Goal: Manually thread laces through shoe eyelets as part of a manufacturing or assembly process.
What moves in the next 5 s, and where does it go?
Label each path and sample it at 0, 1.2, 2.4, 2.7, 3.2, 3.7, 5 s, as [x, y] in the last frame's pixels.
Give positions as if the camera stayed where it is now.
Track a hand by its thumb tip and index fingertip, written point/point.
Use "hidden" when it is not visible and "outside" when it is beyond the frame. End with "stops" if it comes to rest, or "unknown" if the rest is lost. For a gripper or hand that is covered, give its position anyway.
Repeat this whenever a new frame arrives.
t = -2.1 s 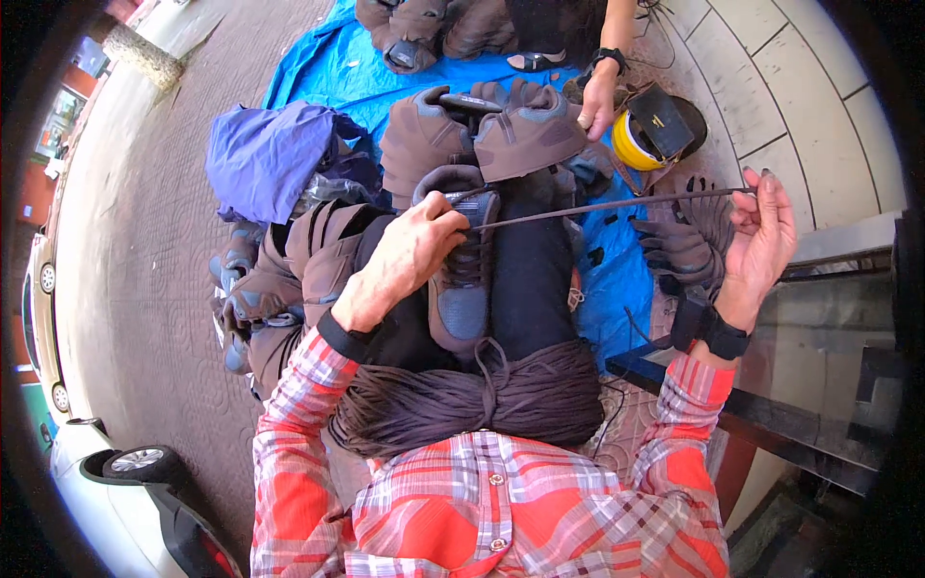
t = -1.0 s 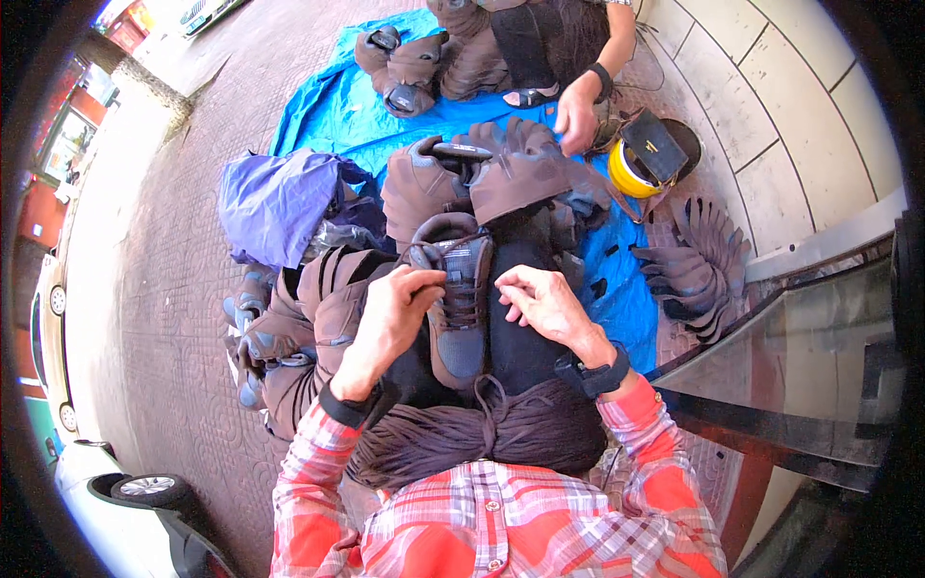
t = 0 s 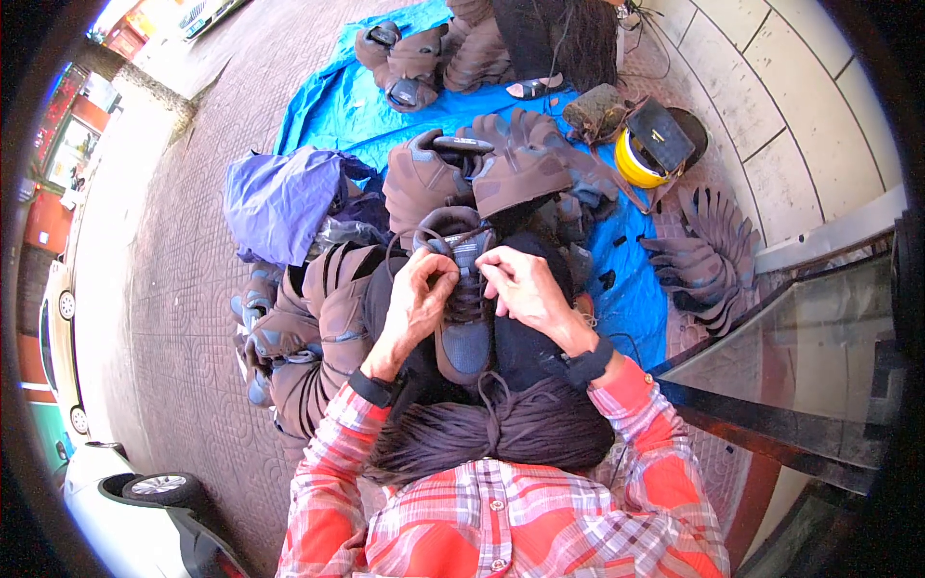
dark brown shoelace: [462, 283] [460, 281] [458, 282] [460, 279] [479, 271] [574, 261] [482, 286]
left hand: [454, 277]/[450, 275] [430, 301]/[438, 273] [446, 277]/[445, 286] [442, 287]/[447, 280] [449, 279]/[439, 270] [543, 277]/[537, 271] [470, 261]/[472, 260]
right hand: [486, 272]/[480, 271] [484, 276]/[487, 268] [477, 270]/[491, 262] [475, 273]/[488, 263] [515, 257]/[525, 252] [671, 251]/[663, 236] [500, 274]/[502, 271]

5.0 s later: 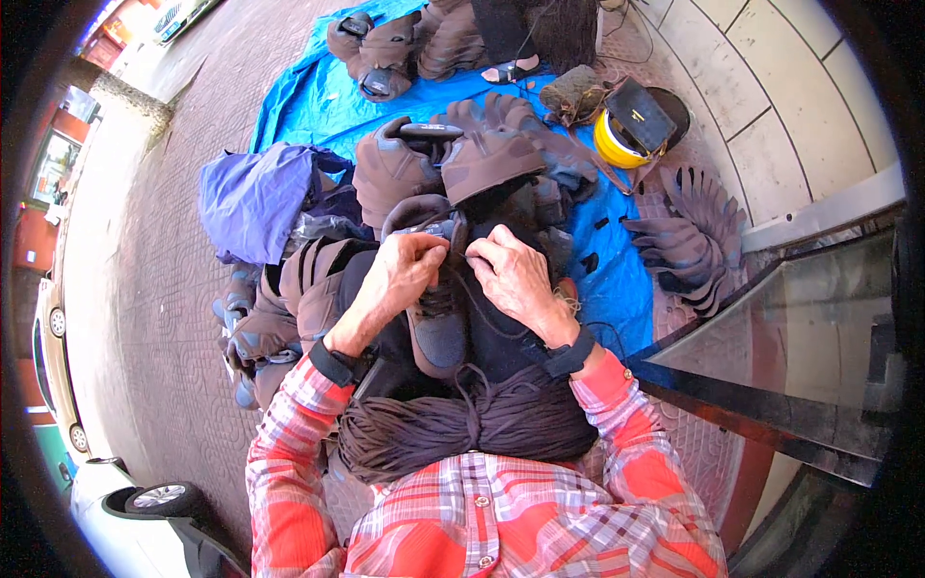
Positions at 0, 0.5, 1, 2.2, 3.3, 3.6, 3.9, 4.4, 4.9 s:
dark brown shoelace: [455, 275] [456, 270] [448, 267] [436, 263] [363, 242] [405, 216] [445, 184] [402, 202] [382, 187]
left hand: [441, 250]/[444, 248] [439, 244]/[441, 240] [431, 234]/[435, 223] [390, 251]/[387, 246] [213, 250]/[240, 227] [332, 179]/[349, 178] [455, 275]/[449, 262] [445, 266]/[441, 253] [436, 209]/[433, 205]
right hand: [474, 261]/[475, 258] [472, 259]/[472, 254] [477, 263]/[473, 260] [483, 280]/[471, 265] [480, 271]/[472, 250] [400, 247]/[408, 239] [431, 144]/[443, 172] [372, 186]/[400, 197] [349, 193]/[394, 187]

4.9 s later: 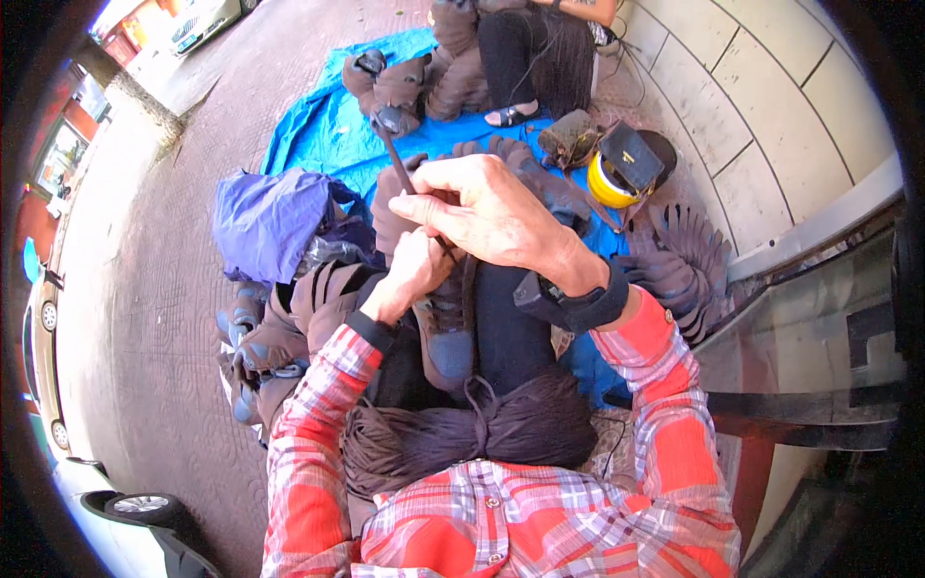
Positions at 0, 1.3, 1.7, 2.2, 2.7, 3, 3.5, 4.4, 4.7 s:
dark brown shoelace: [422, 210] [420, 214] [456, 206] [511, 200] [526, 228] [490, 269] [468, 238] [468, 260] [469, 266]
left hand: [449, 240]/[446, 236] [415, 268]/[425, 247] [430, 271]/[456, 246] [463, 269]/[493, 240] [519, 249]/[516, 265] [481, 270]/[483, 286] [469, 236]/[469, 244] [463, 257]/[459, 272] [470, 261]/[464, 277]
right hand: [397, 211]/[429, 212] [396, 146]/[401, 151] [425, 171]/[435, 159] [502, 122]/[501, 131] [578, 188]/[601, 139] [490, 263]/[499, 253] [472, 255]/[466, 222] [471, 258]/[466, 253] [471, 246]/[471, 238]

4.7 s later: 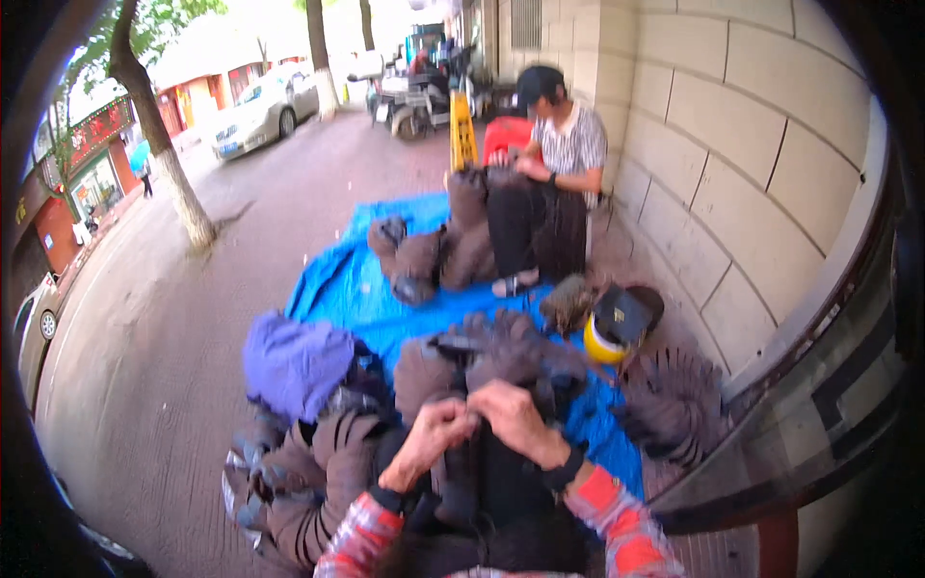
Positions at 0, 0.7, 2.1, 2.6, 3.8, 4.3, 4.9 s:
laced brown and blue shoe upper: [457, 474] [457, 474] [450, 448] [451, 457] [457, 457] [451, 457] hidden
dark brown shoelace: [474, 419] [471, 407] [489, 418] [456, 452] hidden hidden hidden
unlaced brown and blue shoe upper: hidden hidden hidden hidden hidden [525, 436] [466, 461]
left hand: [475, 415]/[470, 428] [470, 404]/[473, 411] [479, 434]/[483, 430] [446, 404]/[435, 401] [435, 404]/[459, 404] [526, 376]/[527, 368] [454, 408]/[449, 405]
right hand: [476, 404]/[475, 398] [482, 404]/[481, 400] [496, 391]/[496, 396] [524, 397]/[527, 342] [485, 377]/[482, 350] [473, 362]/[488, 356] [515, 352]/[483, 334]

